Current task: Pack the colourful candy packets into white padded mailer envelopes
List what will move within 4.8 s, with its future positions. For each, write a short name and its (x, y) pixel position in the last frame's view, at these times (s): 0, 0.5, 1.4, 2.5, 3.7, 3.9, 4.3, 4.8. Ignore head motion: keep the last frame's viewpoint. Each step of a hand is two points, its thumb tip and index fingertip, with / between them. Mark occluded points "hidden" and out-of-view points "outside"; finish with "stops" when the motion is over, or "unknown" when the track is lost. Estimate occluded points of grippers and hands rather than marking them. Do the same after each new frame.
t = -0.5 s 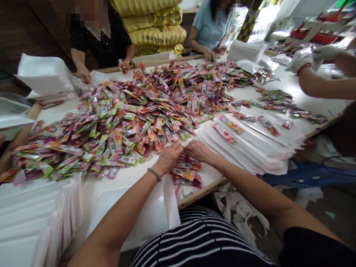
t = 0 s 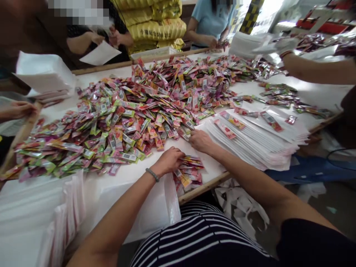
white padded mailer envelope: (139, 208) (139, 208) (123, 213) (120, 210) (122, 207) (124, 201) (123, 202) (126, 200)
bunch of pink and orange candy packets: (188, 171) (190, 177) (184, 160) (162, 190) (163, 191) (174, 179) (177, 183) (165, 183)
left hand: (180, 161)/(185, 159) (183, 175)/(186, 167) (147, 219)/(148, 194) (147, 202)/(148, 182) (149, 196)/(147, 178) (153, 198)/(154, 179) (152, 196)/(151, 177) (151, 183)/(149, 166)
right hand: (189, 142)/(190, 145) (184, 160)/(177, 156) (189, 169)/(179, 157) (173, 199)/(159, 193) (163, 198)/(153, 193) (162, 187)/(156, 183) (158, 194)/(150, 192) (168, 178)/(152, 174)

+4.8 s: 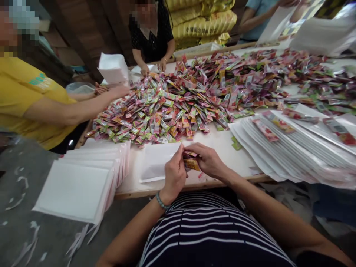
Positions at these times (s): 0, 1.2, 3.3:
white padded mailer envelope: (161, 162) (171, 132) (209, 170)
bunch of pink and orange candy packets: (192, 160) (175, 138) hidden
left hand: (181, 156)/(180, 144) (172, 160)/(169, 145) (199, 147)/(195, 139)
right hand: (195, 158)/(181, 150) (189, 154)/(184, 141) (219, 152)/(216, 145)

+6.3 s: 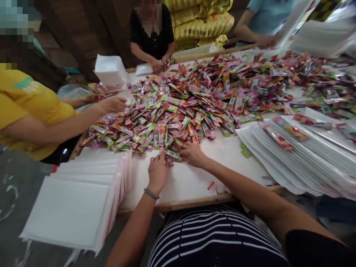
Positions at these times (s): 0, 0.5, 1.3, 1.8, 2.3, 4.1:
bunch of green and pink candy packets: (172, 155) (177, 180) (178, 189) (183, 186) (182, 192) (185, 186)
left hand: (169, 162)/(164, 152) (164, 177)/(167, 176) (172, 182)/(175, 181) (180, 194)/(181, 189) (177, 153)/(168, 155) (191, 184)/(189, 170)
right hand: (179, 160)/(180, 159) (200, 150)/(199, 142) (195, 166)/(195, 168) (182, 178)/(180, 179) (190, 150)/(190, 151) unknown

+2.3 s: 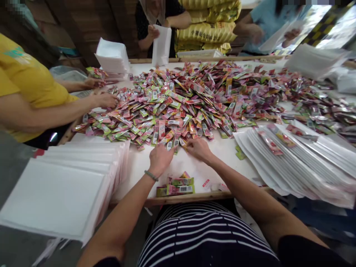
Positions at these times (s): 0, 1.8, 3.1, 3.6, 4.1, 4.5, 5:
white padded mailer envelope: (55, 200) (55, 200) (55, 202) (129, 172) (158, 158) (168, 160) (188, 150)
bunch of green and pink candy packets: (177, 186) (181, 180) (174, 181) (193, 155) (189, 165) (196, 162) (209, 158)
left hand: (176, 148)/(166, 150) (187, 178)/(186, 165) (89, 210)/(82, 197) (149, 175)/(152, 170) (180, 156)/(181, 152) (193, 166)/(196, 160) (193, 138)/(187, 129)

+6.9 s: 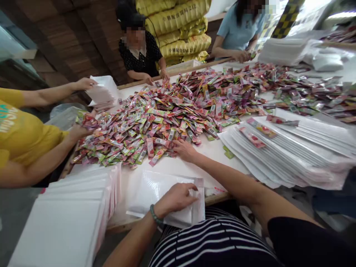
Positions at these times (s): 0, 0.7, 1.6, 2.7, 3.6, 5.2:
white padded mailer envelope: (166, 197) (171, 191) stops
bunch of red and pink candy packets: hidden hidden (200, 164) hidden (212, 175) (221, 170)
left hand: (192, 196)/(198, 191) (154, 159)/(152, 157) (152, 156)/(152, 155) (159, 165)/(158, 161) (163, 158)/(167, 156) (215, 167)/(217, 168)
right hand: (173, 154)/(172, 152) (190, 162)/(192, 154) (205, 162)/(203, 164) unknown

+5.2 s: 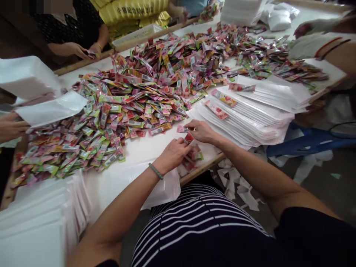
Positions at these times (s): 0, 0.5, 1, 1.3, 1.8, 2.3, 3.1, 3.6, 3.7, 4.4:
white padded mailer envelope: (144, 187) (144, 187) (144, 187) (140, 188) (131, 189) (128, 184) (100, 182) (120, 171) (124, 166) (127, 166)
bunch of red and pink candy packets: (191, 152) (192, 153) (187, 159) (178, 154) (174, 153) (163, 167) (97, 172) (119, 167) (123, 165) (132, 174)
left hand: (184, 151)/(187, 152) (186, 159)/(192, 153) (180, 162)/(184, 157) (168, 185)/(167, 181) (148, 191)/(145, 168) (157, 185)/(156, 161) (81, 207)/(74, 170) (115, 192)/(90, 176) (120, 192)/(113, 177) (143, 195)/(136, 172)
right hand: (189, 131)/(183, 128) (201, 131)/(193, 131) (183, 155)/(175, 145) (184, 166)/(173, 155) (175, 163)/(168, 155) (157, 172)/(158, 171) unknown

